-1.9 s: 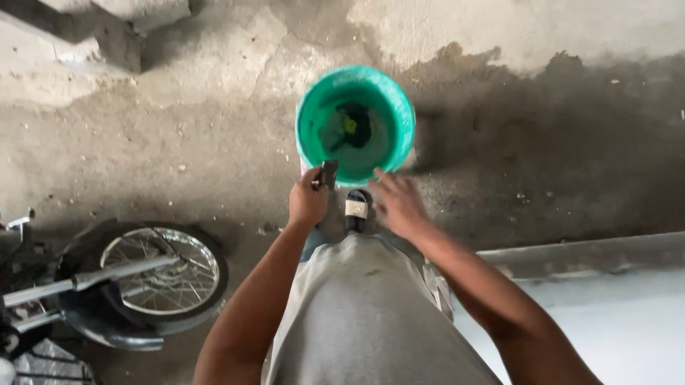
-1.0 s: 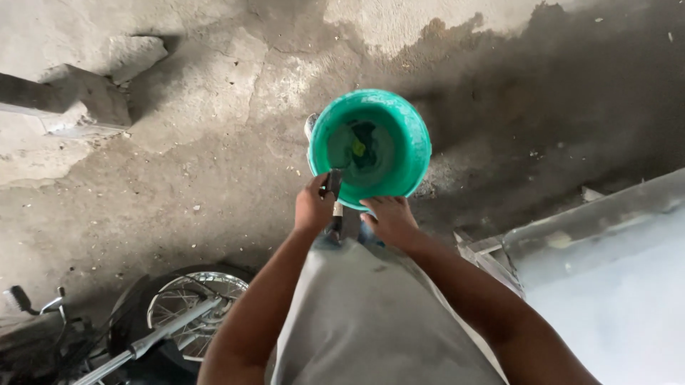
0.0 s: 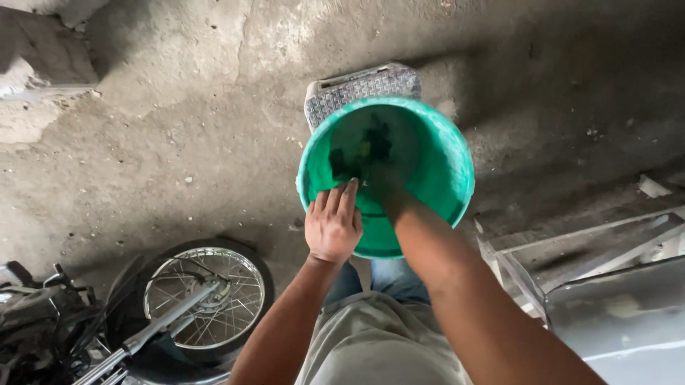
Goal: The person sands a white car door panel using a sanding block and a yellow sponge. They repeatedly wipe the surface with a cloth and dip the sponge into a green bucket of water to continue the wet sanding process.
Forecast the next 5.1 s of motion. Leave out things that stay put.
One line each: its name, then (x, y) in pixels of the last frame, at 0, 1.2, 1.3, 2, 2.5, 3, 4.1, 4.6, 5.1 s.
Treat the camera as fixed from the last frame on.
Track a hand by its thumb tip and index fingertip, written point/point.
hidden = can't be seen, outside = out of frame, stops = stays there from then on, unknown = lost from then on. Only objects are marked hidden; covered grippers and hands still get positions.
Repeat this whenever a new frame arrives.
dark sanding block: (356, 186) (352, 182) (353, 182) (382, 161) (389, 194) (474, 222) (581, 354) (574, 349) (569, 324)
yellow cloth: (365, 150) (369, 130) (372, 136) (419, 213) (419, 197) (519, 246) outside outside outside
left hand: (352, 204)/(354, 176) (350, 201)/(348, 172) (352, 202)/(350, 172) (377, 182)/(378, 159) (390, 204)/(391, 183) (459, 239)/(469, 219) (572, 361)/(583, 348) (564, 358)/(574, 344) (557, 333)/(570, 318)
right hand: (380, 183)/(373, 176) (373, 153)/(372, 138) (372, 152)/(372, 137) (475, 227)/(473, 204) (421, 166)/(411, 162) (524, 233)/(515, 218) outside outside outside

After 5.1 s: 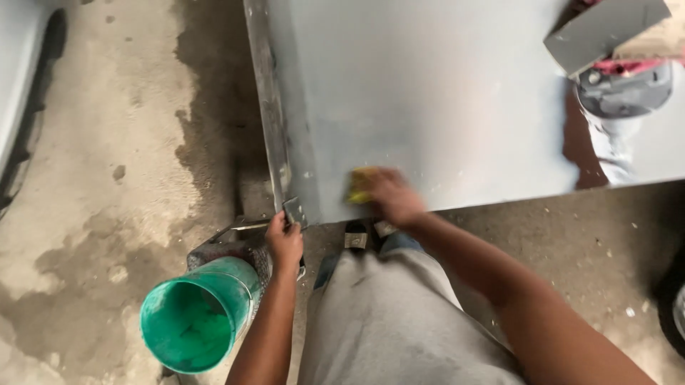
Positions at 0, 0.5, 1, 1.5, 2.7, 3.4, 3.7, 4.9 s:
dark sanding block: (294, 213) (288, 220) (280, 215) (287, 197) (319, 196) (314, 175) (318, 222) (318, 223)
yellow cloth: (362, 185) (407, 158) (334, 212) (411, 176) (397, 147) stops
left hand: (298, 224)/(290, 211) (291, 230)/(288, 219) (281, 225)/(275, 213) (288, 208)/(279, 192) (346, 217)/(322, 194) (344, 196)/(316, 174) (347, 242)/(322, 218) (338, 249)/(323, 218)
right hand: (366, 205)/(359, 173) (399, 181)/(417, 146) (348, 229)/(335, 210) (414, 206)/(416, 170) (399, 169)/(396, 144) stops

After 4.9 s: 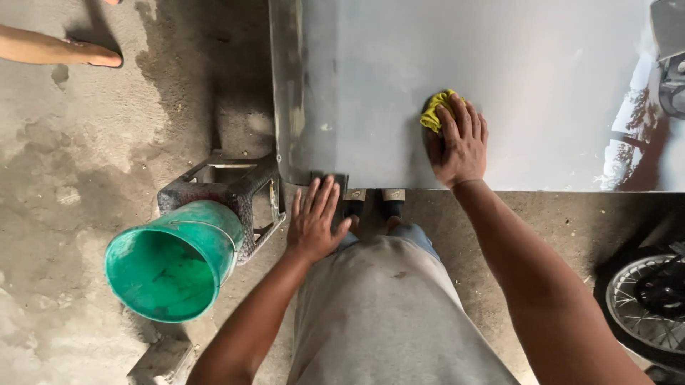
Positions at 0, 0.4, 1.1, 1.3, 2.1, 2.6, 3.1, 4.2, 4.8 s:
dark sanding block: (329, 184) (352, 145) (338, 155) (343, 143) (546, 131) (520, 145) (486, 152) (522, 100) (533, 28)
yellow cloth: (438, 110) (440, 111) (379, 122) (455, 147) (674, 127) (680, 129) (678, 131) (673, 124) (663, 118)
left hand: (349, 217)/(335, 180) (373, 184)/(361, 144) (369, 191)/(351, 153) (369, 177)/(352, 140) (564, 174)/(563, 135) (543, 178)/(532, 143) (516, 184)/(502, 152) (546, 141)/(538, 103) (553, 82)/(552, 30)
right hand: (430, 135)/(440, 106) (431, 133)/(442, 104) (380, 148)/(376, 117) (455, 173)/(455, 143) (651, 147)/(683, 121) (657, 151)/outside (655, 152)/outside (643, 140)/(673, 116) (633, 136)/(666, 112)

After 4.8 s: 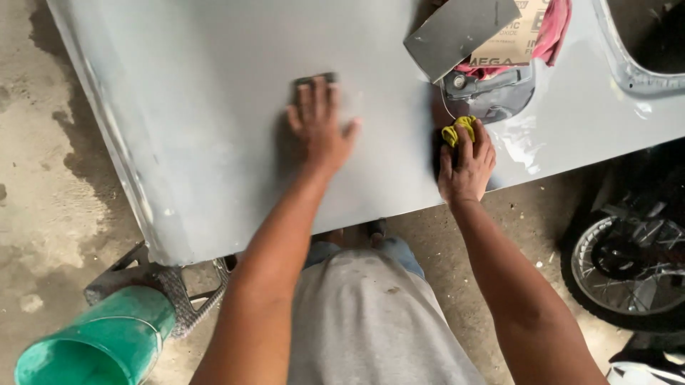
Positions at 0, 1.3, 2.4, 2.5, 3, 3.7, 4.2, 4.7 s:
dark sanding block: (316, 86) (315, 184) (228, 228) (228, 229) (172, 246) (175, 247) (232, 244) (464, 190)
yellow cloth: (458, 132) (459, 129) (402, 144) (366, 155) (218, 202) (420, 184) (313, 222) (507, 169)
left hand: (357, 122)/(332, 83) (354, 213)/(327, 181) (270, 232)/(238, 220) (267, 235)/(236, 224) (201, 258)/(176, 243) (215, 264)/(185, 243) (269, 266)/(245, 241) (470, 228)/(474, 194)
right hand: (444, 152)/(457, 126) (445, 147)/(457, 123) (396, 158)/(400, 138) (369, 170)/(363, 153) (223, 219)/(213, 197) (399, 199)/(427, 174) (334, 236)/(309, 222) (501, 189)/(505, 164)

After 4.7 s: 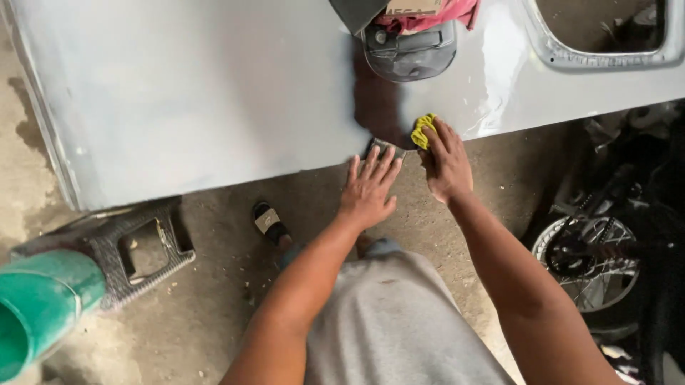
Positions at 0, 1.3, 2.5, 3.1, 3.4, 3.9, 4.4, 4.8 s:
dark sanding block: (385, 152) (374, 131) (294, 24) (393, 110) (515, 110) (508, 72) (473, 94) (399, 125)
yellow cloth: (425, 130) (448, 129) (435, 97) (494, 77) (598, 61) (570, 75) stops
left hand: (392, 193)/(395, 156) (395, 171)/(385, 133) (326, 68)/(313, 30) (411, 148)/(403, 111) (527, 142)/(517, 107) (537, 108)/(520, 72) (509, 119)/(483, 89) (447, 133)/(411, 119)
right hand: (420, 151)/(423, 126) (442, 149)/(447, 123) (419, 117)/(438, 93) (486, 103)/(497, 72) (586, 78)/(602, 54) (558, 101)/(569, 75) stops

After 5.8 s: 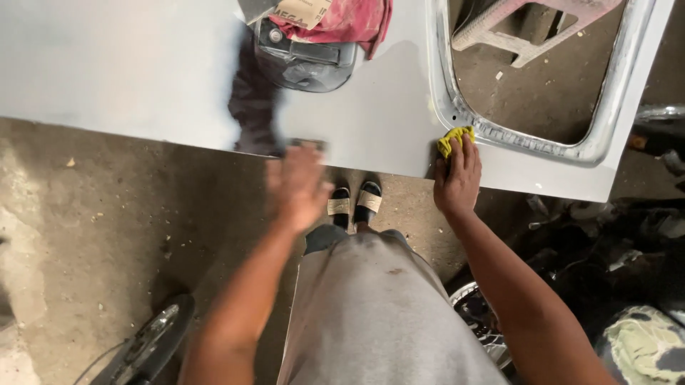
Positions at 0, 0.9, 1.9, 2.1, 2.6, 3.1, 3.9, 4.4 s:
dark sanding block: (306, 150) (355, 164) (392, 112) (451, 154) (421, 128) (252, 120) (310, 104) (272, 131)
yellow cloth: (455, 140) (429, 141) (548, 165) (548, 165) (546, 162) (424, 118) (471, 156) (512, 156)
left hand: (327, 184)/(317, 149) (367, 201)/(361, 163) (417, 145)/(402, 104) (454, 197)/(459, 158) (420, 161)/(414, 117) (289, 140)/(259, 118) (339, 135)/(322, 99) (311, 146)/(281, 127)
right hand: (439, 162)/(452, 138) (412, 164)/(427, 138) (529, 186)/(545, 161) (529, 183)/(546, 160) (526, 176)/(547, 157) (411, 141)/(419, 112) (455, 182)/(464, 151) (488, 174)/(509, 152)

